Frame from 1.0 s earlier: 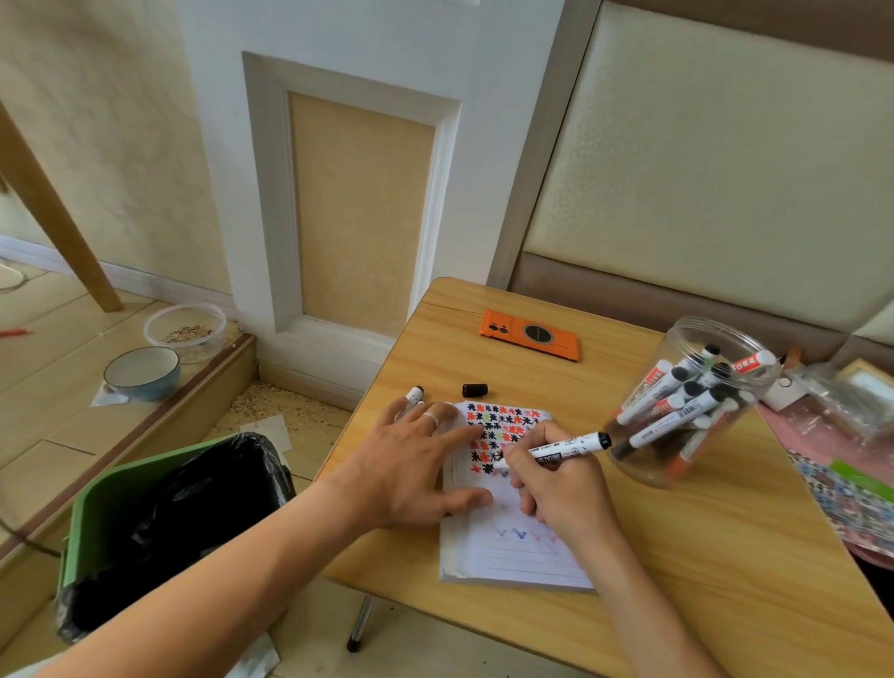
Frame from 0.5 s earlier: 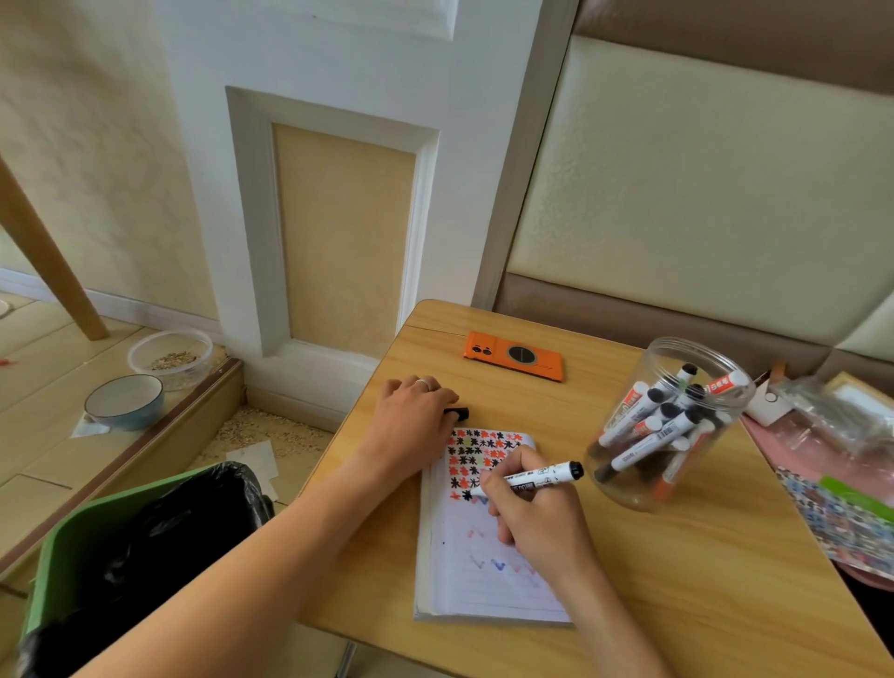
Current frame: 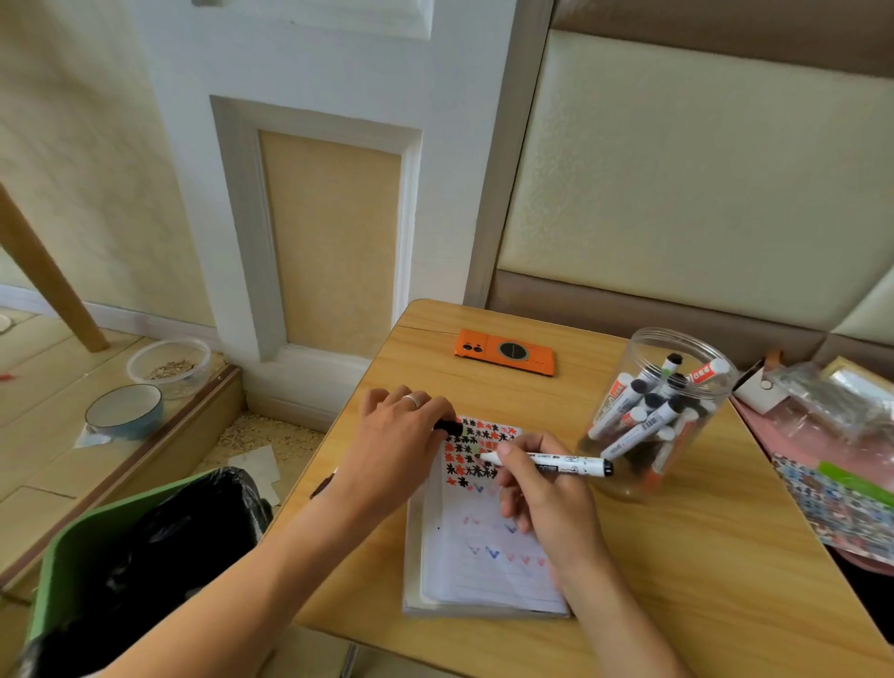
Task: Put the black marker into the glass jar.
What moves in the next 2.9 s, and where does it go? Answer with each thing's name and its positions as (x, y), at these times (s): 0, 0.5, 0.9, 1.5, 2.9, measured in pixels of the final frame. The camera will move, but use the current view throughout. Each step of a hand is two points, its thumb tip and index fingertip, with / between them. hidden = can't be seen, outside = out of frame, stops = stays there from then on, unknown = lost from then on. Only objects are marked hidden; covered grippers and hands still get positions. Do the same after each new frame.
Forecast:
black marker with white barrel: (548, 463) (540, 469) (511, 467) (502, 474) hidden
black marker cap: (448, 426) (468, 464) (448, 467) (449, 478) hidden
left hand: (448, 424)/(452, 416) (465, 464)/(474, 456) (466, 469)/(460, 463) (495, 484)/(495, 468) (485, 497)/(489, 489)
right hand: (500, 448)/(504, 460) (488, 454)/(494, 465) (532, 433)/(524, 445) (514, 444)/(509, 461) (644, 332)/(644, 368)

